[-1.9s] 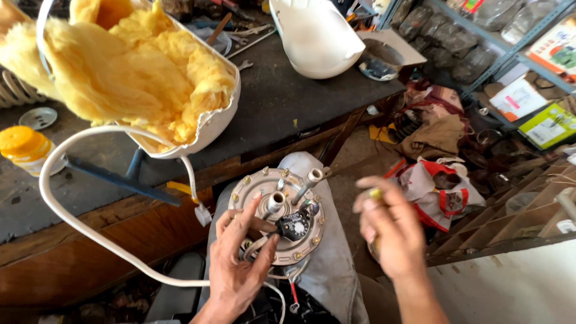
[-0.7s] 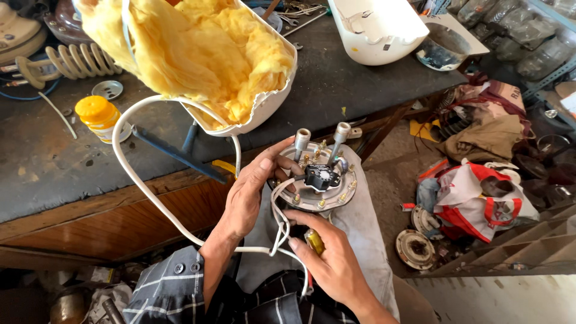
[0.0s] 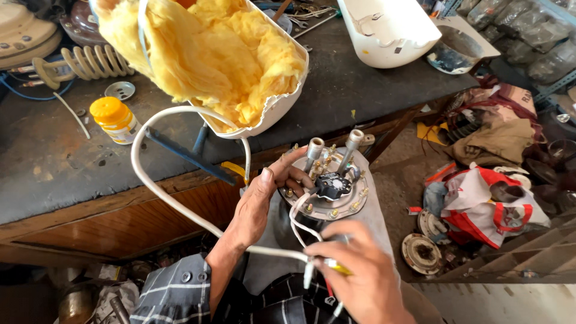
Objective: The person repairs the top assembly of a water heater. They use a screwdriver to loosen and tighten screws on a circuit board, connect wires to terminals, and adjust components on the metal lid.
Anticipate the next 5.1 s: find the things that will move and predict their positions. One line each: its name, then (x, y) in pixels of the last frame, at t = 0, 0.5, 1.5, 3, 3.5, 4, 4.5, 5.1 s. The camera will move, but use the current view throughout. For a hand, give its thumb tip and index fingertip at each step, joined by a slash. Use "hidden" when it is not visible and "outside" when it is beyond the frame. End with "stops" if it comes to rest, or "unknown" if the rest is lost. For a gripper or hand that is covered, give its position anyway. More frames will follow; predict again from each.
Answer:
round metal water heater assembly: (326, 184) (329, 191) (336, 200) (336, 202) (339, 200) (340, 199) (337, 198) (335, 196)
yellow-handled screwdriver: (337, 266) (370, 249) (386, 209) (377, 248) (380, 246) (380, 245) (380, 242) (423, 239)
white power cord with plug: (148, 182) (141, 191) (151, 180) (152, 175) (154, 174) (152, 173) (149, 172) (149, 168)
left hand: (264, 169)/(305, 149) (317, 219)/(310, 159) (290, 203)/(309, 172) (302, 193)/(304, 168) (301, 195)/(301, 170) (294, 199)/(301, 183) (285, 225)/(302, 192) (294, 199)/(286, 156)
right hand: (317, 263)/(310, 247) (343, 238)/(343, 224) (359, 198)/(358, 181) (348, 238)/(351, 210) (350, 238)/(354, 210) (350, 236)/(354, 210) (351, 233)/(361, 203) (394, 225)/(403, 206)

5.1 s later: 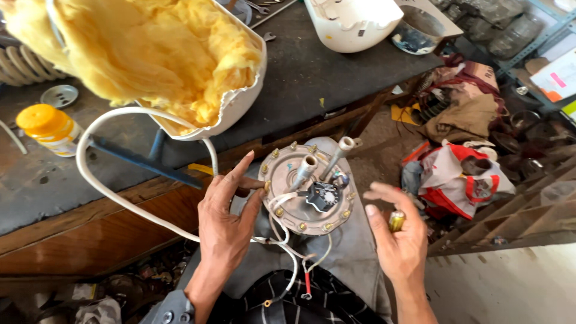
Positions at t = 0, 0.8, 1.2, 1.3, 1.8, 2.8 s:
round metal water heater assembly: (306, 189) (303, 189) (306, 189) (311, 191) (309, 190) (310, 211)
yellow-handled screwdriver: (396, 221) (411, 253) (421, 274) (428, 251) (334, 116) (327, 109)
white wire harness with red sleeve and connector: (308, 282) (306, 282) (384, 279) (392, 247) (282, 109) (289, 86)
white power cord with plug: (93, 183) (91, 180) (91, 181) (94, 180) (80, 186) (83, 194)
left hand: (264, 196)/(249, 153) (261, 192)/(258, 150) (264, 194)/(258, 152) (266, 197)/(258, 151) (292, 215)/(261, 144) (272, 166)/(277, 137)
right hand: (368, 210)/(374, 190) (320, 278)/(317, 260) (384, 270)/(380, 257) (386, 245)/(386, 233) (296, 128)/(298, 118) (301, 120)/(313, 117)

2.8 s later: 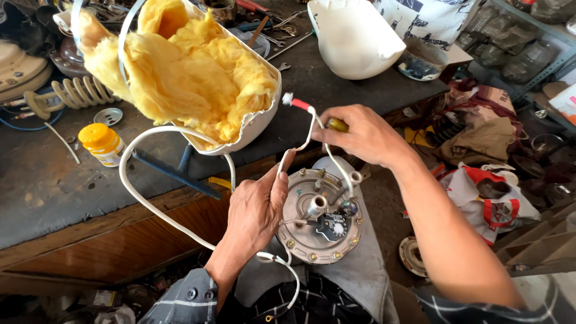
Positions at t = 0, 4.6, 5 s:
round metal water heater assembly: (318, 216) hidden (302, 176)
yellow-handled screwdriver: (337, 125) (369, 36) (444, 14)
white wire harness with red sleeve and connector: (301, 105) hidden (181, 132)
white power cord with plug: (131, 189) hidden (136, 145)
left hand: (285, 174)/(291, 149) (247, 132)/(257, 129) (241, 175)/(249, 159)
right hand: (313, 134)/(324, 132) (367, 47)/(367, 39) (415, 21)/(425, 12)

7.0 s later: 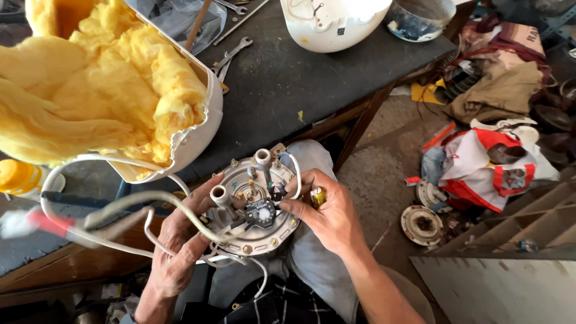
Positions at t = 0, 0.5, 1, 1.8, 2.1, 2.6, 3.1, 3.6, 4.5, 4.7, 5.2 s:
round metal water heater assembly: (252, 207) (257, 198) (251, 199) (253, 213) (246, 213) (235, 211) (236, 208) (239, 210) (243, 212) stops
yellow-handled screwdriver: (318, 196) (320, 199) (320, 212) (309, 83) (280, 83) (305, 93) (319, 93) (279, 180) (260, 186) (257, 190) (268, 186)
short white wire with ring terminal: (298, 176) (303, 180) (294, 203) (266, 56) (241, 74) (231, 86) stops
white wire harness with red sleeve and connector: (52, 223) (74, 198) (118, 184) (144, 203) (140, 197) (131, 195) (132, 193) (134, 194) (135, 194) (135, 193) (141, 195)
white power cord with plug: (50, 212) (67, 206) (58, 204) (32, 229) (31, 221) (21, 219) (26, 219) (30, 221) (35, 223) stops
left hand: (212, 235)/(217, 178) (202, 231)/(236, 179) (211, 237)/(258, 194) (225, 244)/(263, 212) (216, 243)/(253, 212) (208, 239)/(247, 206) (204, 238)/(246, 203) (210, 238)/(246, 205) (209, 244)/(252, 207) (209, 242)/(249, 206) (215, 242)/(250, 210)
right hand: (281, 205)/(291, 194) (287, 201)/(295, 193) (301, 207)/(291, 198) (299, 86)/(299, 77) (282, 86)/(260, 67) (313, 96)/(279, 66) (319, 95)/(328, 75) (282, 197)/(276, 131) (263, 205)/(260, 148) (266, 207)/(233, 153) (259, 207)/(251, 167)

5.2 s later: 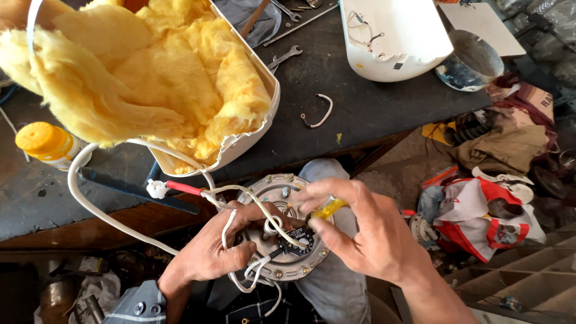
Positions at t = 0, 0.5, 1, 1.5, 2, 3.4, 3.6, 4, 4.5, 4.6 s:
round metal water heater assembly: (284, 227) (283, 225) (282, 226) (283, 227) (283, 227) (282, 230) (283, 236) (271, 230) (260, 221) (259, 221)
yellow-handled screwdriver: (326, 210) (327, 215) (328, 209) (330, 213) (334, 210) (338, 217) (385, 132) (333, 95) (333, 88) (333, 88)
short white wire with ring terminal: (327, 112) (327, 112) (327, 112) (327, 112) (327, 112) (327, 112) (327, 112) (327, 112) (317, 110) (314, 109)
white wire harness with red sleeve and connector: (184, 188) (185, 186) (183, 189) (184, 190) (184, 189) (179, 192) (177, 197) (165, 208) (73, 217) (72, 219)
white power cord with plug: (81, 198) (83, 196) (82, 197) (83, 196) (82, 196) (75, 199) (71, 200) (66, 200) (63, 188) (62, 189)
left hand: (250, 252)/(288, 224) (248, 253)/(290, 222) (248, 256)/(291, 224) (250, 254)/(288, 224) (249, 253)/(288, 224) (249, 253)/(281, 230) (247, 258)/(278, 234) (237, 264)/(266, 242) (219, 245)/(264, 231) (215, 244)/(264, 230)
right hand: (310, 228)/(316, 188) (309, 227)/(313, 185) (314, 222)/(314, 177) (311, 230)/(315, 176) (306, 221)/(326, 171) (336, 224)/(325, 201) (374, 136)/(393, 125) (331, 105)/(328, 95) (314, 103)/(310, 90) (319, 107)/(315, 94)

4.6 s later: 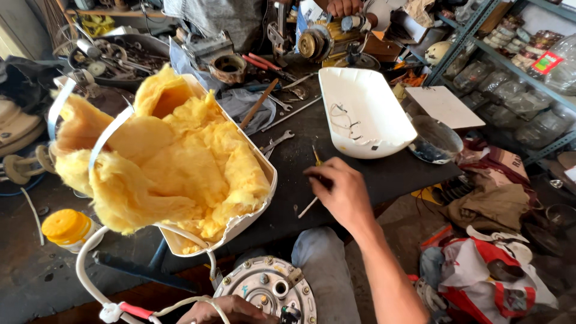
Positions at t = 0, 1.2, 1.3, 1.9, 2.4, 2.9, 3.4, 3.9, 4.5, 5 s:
round metal water heater assembly: (265, 299) (283, 311) (283, 313) (286, 319) stops
short white wire with ring terminal: (310, 205) outside outside outside outside outside outside outside outside outside
white wire harness with red sleeve and connector: (87, 311) (146, 308) (144, 311) outside outside outside outside outside outside outside
white power cord with plug: (85, 282) (88, 316) (85, 321) outside stops
left hand: outside/(269, 306) outside/(247, 272) outside/(241, 270) outside outside outside outside outside outside outside
right hand: (313, 182)/(308, 172) (365, 297)/(371, 295) (367, 305)/(372, 303) outside outside outside outside outside outside outside

